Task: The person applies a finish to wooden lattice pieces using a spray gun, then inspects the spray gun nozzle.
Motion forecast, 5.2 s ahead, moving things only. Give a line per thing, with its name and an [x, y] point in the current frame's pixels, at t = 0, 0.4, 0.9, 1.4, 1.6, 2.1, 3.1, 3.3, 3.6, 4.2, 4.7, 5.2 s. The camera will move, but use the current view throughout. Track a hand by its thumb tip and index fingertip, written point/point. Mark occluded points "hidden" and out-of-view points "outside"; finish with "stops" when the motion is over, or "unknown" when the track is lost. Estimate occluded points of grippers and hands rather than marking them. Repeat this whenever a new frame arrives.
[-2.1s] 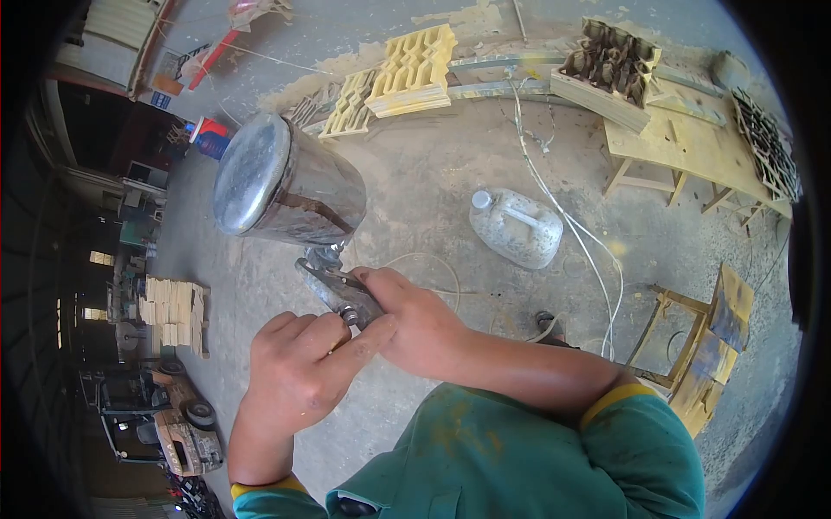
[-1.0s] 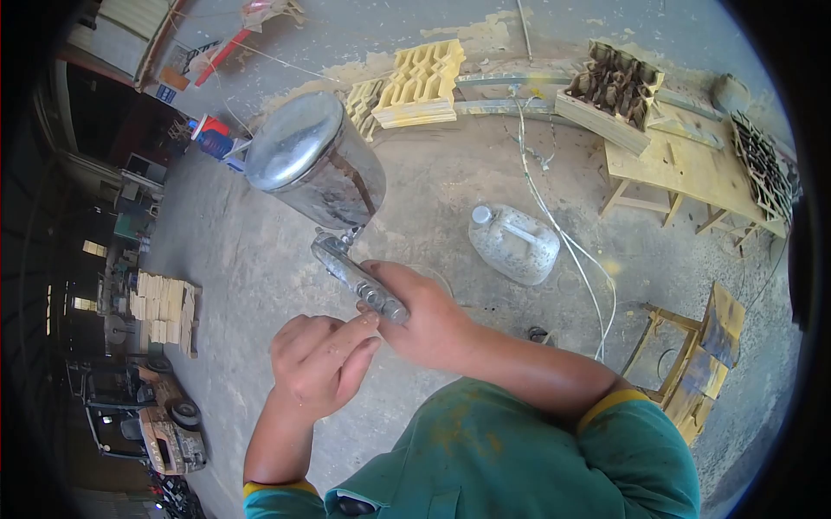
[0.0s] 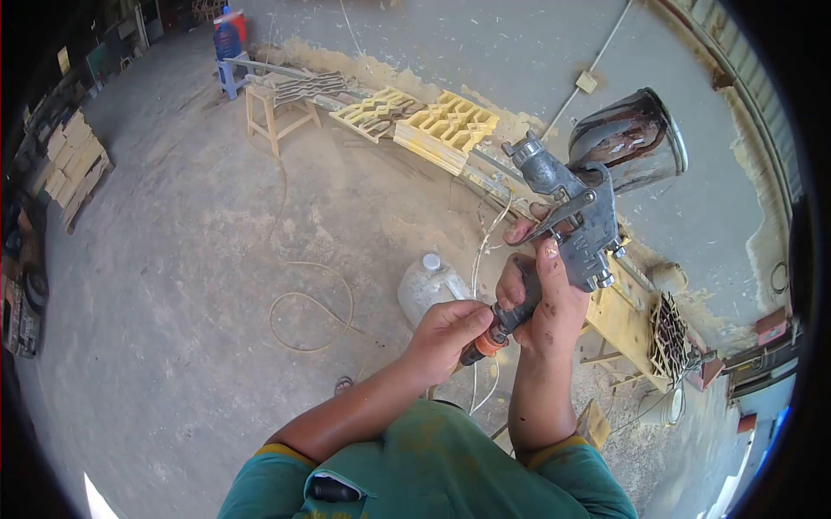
metal spray gun with paint cup: [587, 214] [574, 212] [562, 211] [558, 209] [557, 210] [550, 214] [552, 217] [546, 222] [544, 244] [537, 244] [536, 244] [532, 257]
left hand: [486, 319]/[501, 318] [479, 324]/[486, 319] [474, 323]/[476, 319] [476, 323]/[479, 314] [474, 325]/[480, 317] [464, 333]/[471, 330] [474, 328]/[478, 328] [474, 333]/[482, 332] [467, 338]/[477, 335] [459, 324]/[477, 331] [462, 330]/[481, 331] [456, 345]/[475, 342]
right hand: [552, 243]/[542, 212] [529, 247]/[525, 218] [507, 249]/[512, 225] [511, 250]/[517, 222] [512, 253]/[517, 228] [505, 264]/[502, 238] [508, 261]/[504, 241] [500, 263]/[501, 243] [490, 287]/[493, 262] [480, 289]/[488, 258] [487, 283]/[494, 259] [487, 299]/[490, 275]

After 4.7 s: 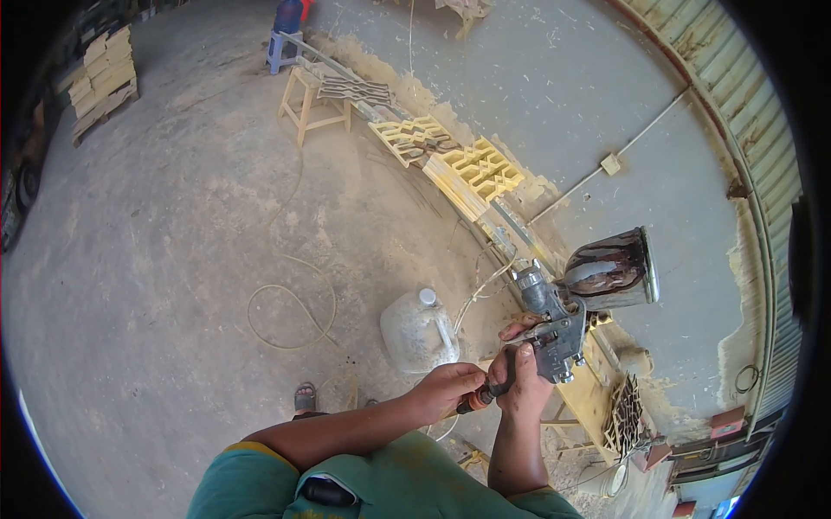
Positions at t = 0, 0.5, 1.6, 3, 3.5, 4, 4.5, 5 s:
metal spray gun with paint cup: [564, 319] [557, 329] [557, 330] [601, 395] [610, 371] [570, 347] [402, 364] [318, 374]
left hand: [479, 375]/[491, 379] [471, 388]/[485, 387] [481, 401]/[486, 396] [473, 422]/[473, 416] [481, 429]/[472, 418] [420, 433]/[418, 418] [333, 428]/[347, 424] [279, 418]/[296, 420]
right hand: [526, 344]/[530, 325] [521, 357]/[522, 336] [525, 363]/[520, 348] [591, 419]/[588, 405] [602, 394]/[595, 379] [557, 369]/[549, 358] [335, 419]/[321, 391] [248, 424]/[267, 380]

